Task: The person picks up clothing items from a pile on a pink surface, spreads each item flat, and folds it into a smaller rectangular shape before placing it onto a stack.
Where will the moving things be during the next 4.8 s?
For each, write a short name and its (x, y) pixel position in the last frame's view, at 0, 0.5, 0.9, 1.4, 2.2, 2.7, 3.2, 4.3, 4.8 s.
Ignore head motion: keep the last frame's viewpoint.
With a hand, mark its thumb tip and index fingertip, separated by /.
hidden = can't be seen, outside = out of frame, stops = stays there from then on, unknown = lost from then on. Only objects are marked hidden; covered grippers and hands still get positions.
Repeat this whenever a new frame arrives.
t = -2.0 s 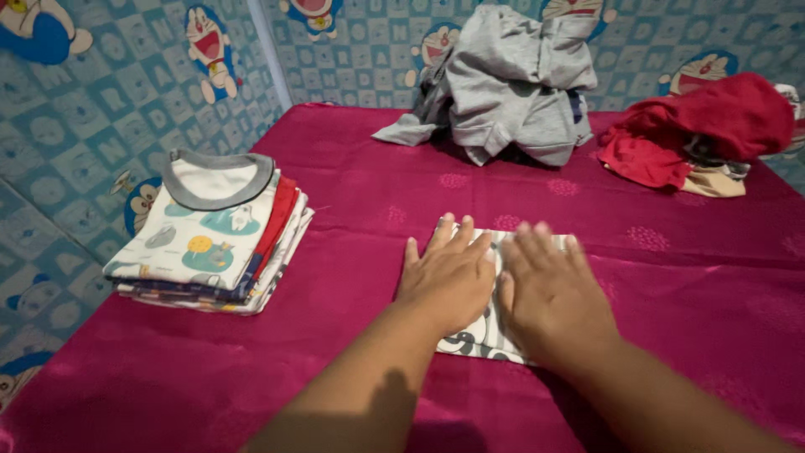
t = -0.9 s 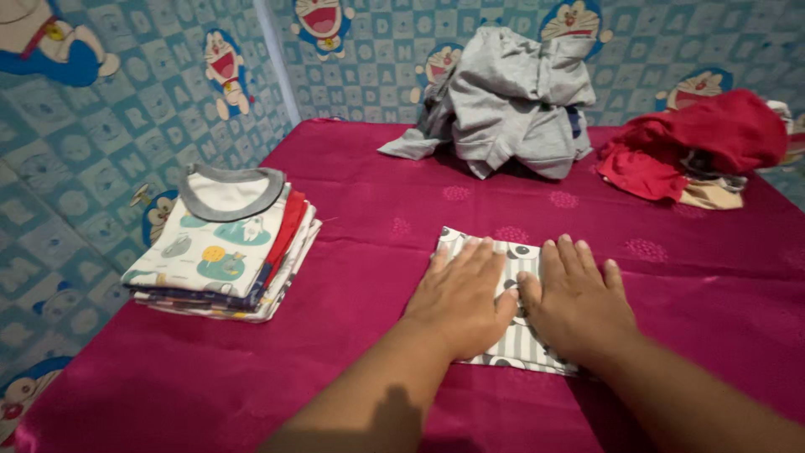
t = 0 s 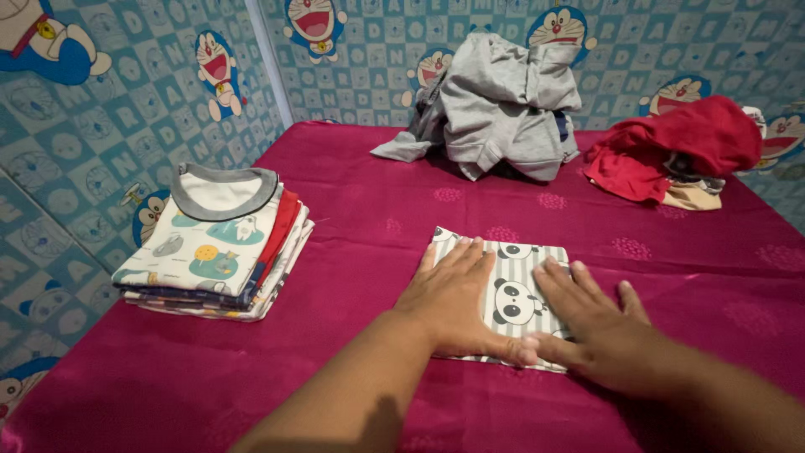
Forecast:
striped panda-print shirt: (506, 299) (506, 299) (506, 300) (506, 290) (530, 258) (521, 305) (520, 306) (512, 300) (368, 251)
left hand: (529, 369)/(484, 248) (533, 356)/(487, 246) (487, 274)/(488, 264) (461, 229)/(506, 242) (448, 233)/(502, 222) (469, 271)/(441, 264) (472, 271)/(439, 258) (457, 269)/(443, 267) (323, 206)/(306, 206)
right hand: (528, 346)/(533, 268) (518, 323)/(526, 262) (537, 286)/(578, 275) (505, 258)/(490, 246) (562, 236)/(550, 235) (552, 280)/(582, 256) (550, 276)/(559, 246) (540, 258)/(563, 278) (413, 223)/(405, 233)

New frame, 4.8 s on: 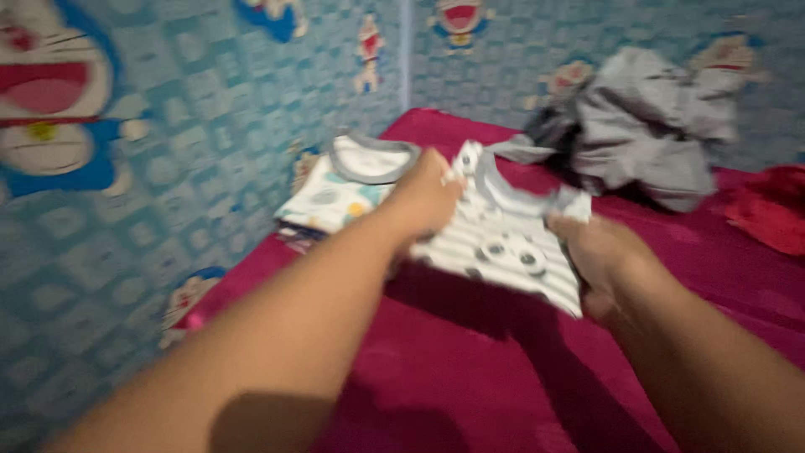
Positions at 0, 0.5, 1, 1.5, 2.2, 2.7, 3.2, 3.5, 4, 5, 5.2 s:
striped panda-print shirt: (506, 234) (393, 171) (360, 182) stops
red Mickey Mouse T-shirt: (771, 208) (771, 208) (771, 208) (771, 208) (771, 208) (771, 208) (771, 208) (771, 208) outside (665, 309) (693, 320)
left hand: (465, 182)/(445, 179) (352, 121)/(336, 110) (347, 133)/(340, 109) (367, 154)/(359, 135) (362, 198)/(335, 140) (537, 246)/(525, 182) (726, 267)/(705, 223) (755, 256)/(736, 216) (775, 276)/(760, 211) (658, 268)/(640, 215) (710, 279)/(727, 172)
right hand: (548, 219)/(533, 227) (433, 142)/(435, 146) (396, 152)/(430, 115) (355, 184)/(386, 150) (364, 220)/(403, 170) (622, 278)/(652, 236) (761, 277)/(785, 254) (785, 258)/outside outside (794, 307)/(773, 288) outside

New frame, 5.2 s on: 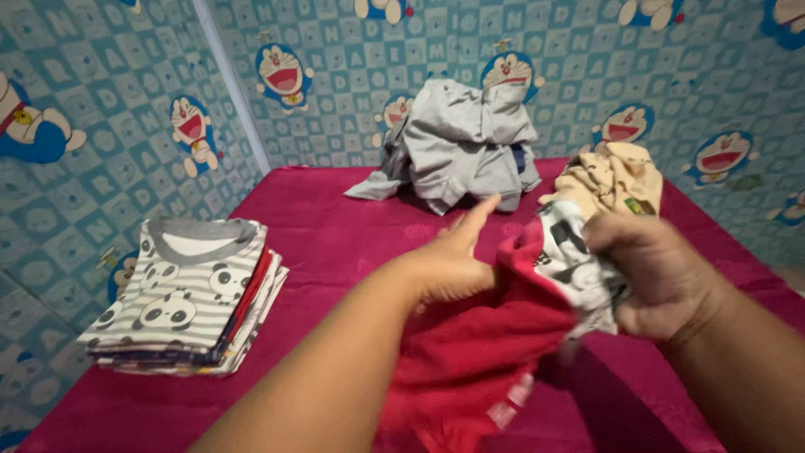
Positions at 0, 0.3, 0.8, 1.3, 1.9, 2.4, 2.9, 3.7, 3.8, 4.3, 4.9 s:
red Mickey Mouse T-shirt: (491, 333) (541, 317) (530, 318) (495, 289) (489, 276) (492, 327) (487, 320) (483, 323) (484, 324) (523, 347) (516, 355)
left hand: (506, 287)/(493, 195) (530, 231)/(553, 240) (462, 272)/(459, 290) (368, 219)/(386, 218) (356, 210)/(376, 222) (400, 325)/(359, 306) (396, 313)/(372, 330) (391, 349)/(350, 327) (392, 357)/(351, 326) (453, 446)/(432, 441) (397, 294)/(366, 288)
right hand: (587, 245)/(558, 237) (562, 150)/(539, 163) (549, 291)/(582, 285) (584, 240)/(591, 248) (615, 180)/(633, 178) (581, 307)/(585, 316) (606, 308)/(607, 315) (612, 351)/(617, 343) (601, 339)/(626, 356) (684, 370)/(669, 346) (715, 369)/(693, 363)

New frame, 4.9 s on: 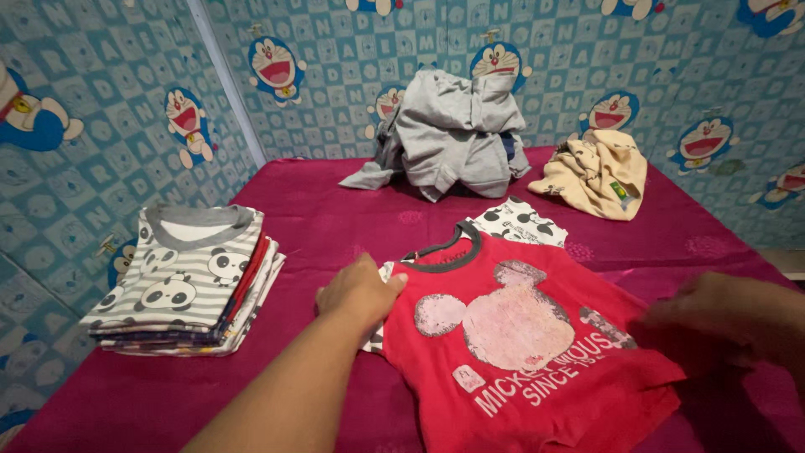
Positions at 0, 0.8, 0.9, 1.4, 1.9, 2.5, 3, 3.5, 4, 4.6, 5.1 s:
red Mickey Mouse T-shirt: (518, 337) (524, 355) (522, 355) (525, 284) (498, 283) (499, 286) (504, 292) (509, 294) (510, 295) (509, 305) (509, 305)
left hand: (401, 279)/(370, 274) (478, 252)/(444, 229) (475, 241)/(441, 239) (422, 187)/(418, 181) (412, 271)/(389, 249) (384, 299)/(366, 296) (456, 305)/(434, 270) (467, 322)/(437, 277) (482, 316)/(448, 267) (507, 318)/(487, 273) (494, 309)/(489, 276)
right hand: (713, 348)/(691, 342) (667, 350)/(675, 353) (667, 349)/(673, 355) (634, 241)/(635, 222) (546, 265)/(584, 253) (611, 303)/(650, 297) (590, 305)/(630, 302) (608, 291)/(636, 290) (599, 297)/(614, 276) (525, 305)/(536, 276) (519, 310)/(524, 264)

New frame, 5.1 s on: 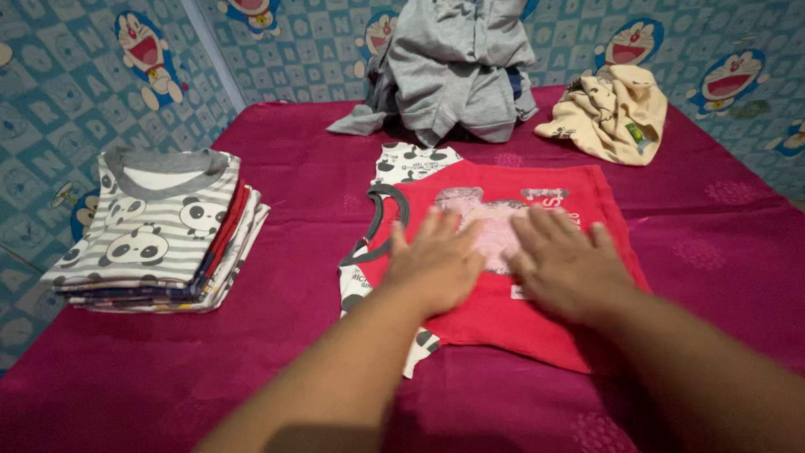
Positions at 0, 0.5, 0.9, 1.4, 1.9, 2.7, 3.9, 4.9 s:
left hand: (481, 255)/(477, 221) (477, 343)/(449, 308) (476, 346)/(465, 331) (481, 294)/(465, 291) (588, 403)/(574, 336) (551, 289)/(539, 266) (468, 284)/(465, 241) (374, 274)/(378, 294)
right hand: (508, 256)/(514, 207) (526, 346)/(539, 315) (517, 370)/(534, 331) (532, 283)/(547, 285) (564, 251)/(605, 246) (575, 242)/(629, 238) (489, 267)/(493, 225) (415, 372)/(395, 313)

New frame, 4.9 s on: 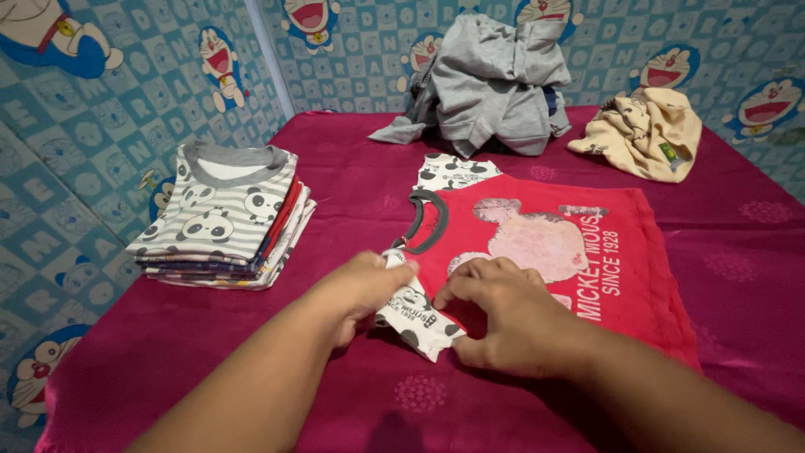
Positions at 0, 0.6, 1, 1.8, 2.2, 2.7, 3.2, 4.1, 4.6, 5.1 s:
red Mickey Mouse T-shirt: (538, 260) (538, 260) (538, 261) (539, 262) (538, 262) (531, 259) (531, 259) (531, 257) (520, 255) (493, 236)
left hand: (416, 268)/(418, 287) (453, 313)/(435, 254) (429, 290)/(427, 265) (443, 286)/(422, 287) (390, 277)/(393, 272) (365, 311)/(344, 312) (444, 266)/(425, 228) (432, 237)/(395, 234) (422, 206)/(408, 206) (398, 218)/(358, 216)
right hand: (454, 359)/(436, 304) (445, 312)/(451, 307) (419, 356)/(445, 316) (433, 311)/(445, 301) (434, 326)/(454, 324) (437, 310)/(433, 319) (518, 274)/(540, 230) (608, 236)/(646, 244) (591, 220)/(609, 213) (566, 228)/(613, 218)

